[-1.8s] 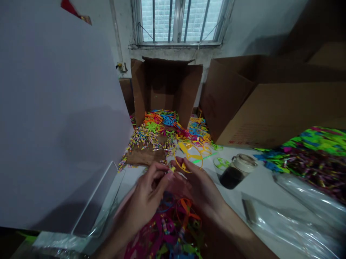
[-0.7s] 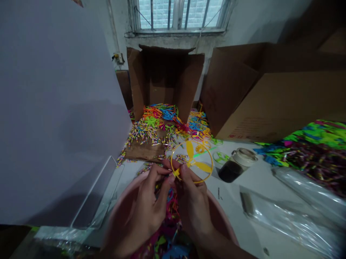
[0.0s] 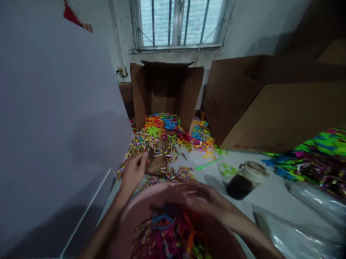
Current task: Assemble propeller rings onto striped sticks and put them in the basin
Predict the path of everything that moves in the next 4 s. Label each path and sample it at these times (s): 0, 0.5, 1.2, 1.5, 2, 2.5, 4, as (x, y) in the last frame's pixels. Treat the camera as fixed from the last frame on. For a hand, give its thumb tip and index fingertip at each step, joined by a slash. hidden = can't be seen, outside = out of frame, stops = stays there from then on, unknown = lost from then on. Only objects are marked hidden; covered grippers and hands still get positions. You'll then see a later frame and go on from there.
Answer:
yellow propeller ring: hidden (204, 146) (191, 153) (183, 169) (183, 213) (188, 233) (169, 238)
striped stick: hidden hidden (153, 154) (161, 171) (152, 198) (153, 208) (142, 226)
left hand: (146, 155)/(148, 166) (159, 158)/(158, 155) (159, 151)/(157, 154) (163, 163)/(166, 165) (170, 196)/(168, 195) (171, 211)/(166, 211) (157, 228)/(159, 234)
right hand: (184, 197)/(176, 179) (188, 152)/(189, 148) (193, 144)/(191, 148) (185, 158)/(184, 155) (174, 203)/(177, 203) (174, 221)/(172, 220) (173, 219)/(169, 231)

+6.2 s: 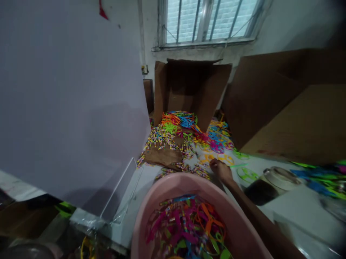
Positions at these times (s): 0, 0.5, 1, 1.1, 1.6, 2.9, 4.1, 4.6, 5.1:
yellow propeller ring: (208, 158) (211, 159) (203, 154) (197, 163) (199, 196) (204, 203) (205, 209) (207, 223) (207, 223)
yellow propeller ring: hidden hidden hidden hidden (211, 164) (211, 164) (211, 164) (210, 162) (201, 155)
striped stick: hidden hidden (142, 189) (152, 176) (166, 182) (172, 195) (176, 203) hidden hidden
right hand: (210, 165)/(211, 164) (209, 158)/(211, 156) (209, 153)/(206, 155) (204, 160)/(202, 160) (193, 183)/(188, 179) (193, 196)/(191, 192) (194, 204)/(193, 206) (205, 162)/(203, 160) (203, 152)/(203, 150)

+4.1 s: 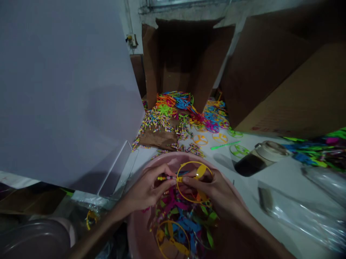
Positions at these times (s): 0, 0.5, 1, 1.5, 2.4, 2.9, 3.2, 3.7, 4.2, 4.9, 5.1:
yellow propeller ring: (195, 182) (196, 193) stops
yellow propeller ring: (201, 140) (203, 140) (195, 135) (187, 150) (193, 162) (194, 168) (195, 167) (171, 184) stops
yellow propeller ring: (220, 138) (220, 138) (220, 138) (220, 138) (220, 138) (220, 138) (220, 138) (220, 138) (221, 137) (195, 139) (194, 141)
striped stick: hidden hidden hidden (168, 143) (163, 161) (169, 168) (170, 165) hidden hidden hidden hidden
left hand: (175, 182)/(174, 182) (150, 153)/(152, 148) (148, 149)/(150, 148) (163, 144)/(164, 142) (173, 162)/(176, 160) (174, 171)/(182, 167) (175, 168)/(181, 167) (163, 157)/(169, 162) (166, 153)/(165, 152) unknown
right hand: (183, 178)/(183, 180) (198, 141)/(196, 139) (197, 132)/(198, 130) (192, 145)/(186, 145) (186, 159)/(181, 155) (182, 165)/(177, 158) (184, 164)/(179, 157) (204, 153)/(196, 147) (207, 137)/(211, 134) (197, 135)/(199, 132) (198, 135)/(196, 131)

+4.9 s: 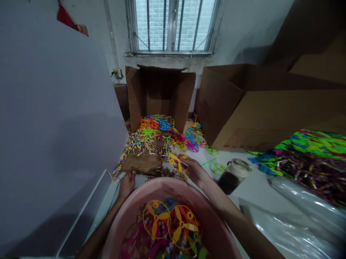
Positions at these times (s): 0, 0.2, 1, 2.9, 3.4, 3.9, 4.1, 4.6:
yellow propeller ring: (177, 162) (176, 165) (179, 190) (190, 218) stops
magenta propeller ring: hidden hidden (191, 145) (191, 145) (182, 143) (176, 153) (175, 148) (165, 180)
striped stick: hidden (132, 182) (151, 176) (125, 197) (125, 199) (125, 201) (122, 199) (147, 181)
right hand: (178, 159)/(180, 155) (178, 159)/(176, 155) (171, 185)/(173, 182) (169, 147)/(170, 143) (176, 152)/(177, 148) (175, 156)/(176, 152) (178, 144)/(179, 143) (169, 166)/(164, 162)

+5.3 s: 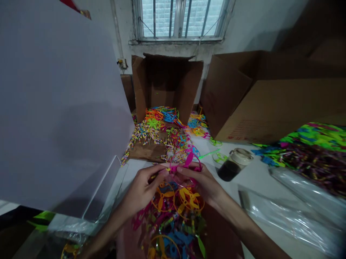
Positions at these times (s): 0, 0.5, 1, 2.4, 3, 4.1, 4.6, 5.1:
magenta propeller ring: (185, 165) (183, 175) (184, 177) (188, 183) (185, 187) (170, 193) (175, 209) (175, 209)
blue propeller ring: (193, 152) (193, 152) (193, 152) (193, 152) (193, 152) (193, 152) (195, 144) (190, 147)
striped stick: (162, 172) (155, 181) (163, 183) (160, 186) (163, 189) (159, 180) (159, 169) (160, 159)
left hand: (168, 170)/(175, 168) (165, 179)/(168, 192) (164, 186)/(170, 181) (166, 189)/(167, 195) (165, 190)/(169, 193) (155, 175)/(156, 180) (142, 171)/(140, 185) (161, 160)/(164, 158)
right hand: (177, 168)/(177, 169) (173, 179)/(172, 178) (176, 180)/(178, 180) (177, 186)/(176, 187) (173, 184)/(174, 187) (166, 178)/(161, 182) (187, 142)/(195, 139) (189, 141)/(185, 145)

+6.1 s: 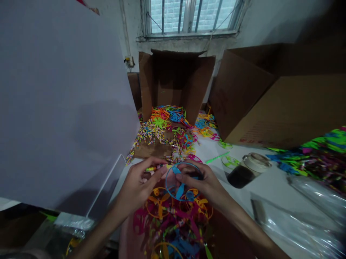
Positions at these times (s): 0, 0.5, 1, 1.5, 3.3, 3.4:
blue propeller ring: (183, 181) (184, 192) (197, 173) (197, 175) (184, 190) (184, 190)
striped stick: (157, 168) (151, 175) (158, 166) (164, 164) hidden hidden
left hand: (166, 167)/(167, 166) (162, 173)/(163, 179) (169, 164)/(170, 171) (175, 163)/(173, 171) (158, 138)/(157, 142) (158, 139)/(157, 143)
right hand: (175, 176)/(176, 174) (170, 184)/(169, 185) (184, 168)/(182, 173) (184, 167)/(183, 175) (189, 127)/(186, 130) (188, 130)/(184, 134)

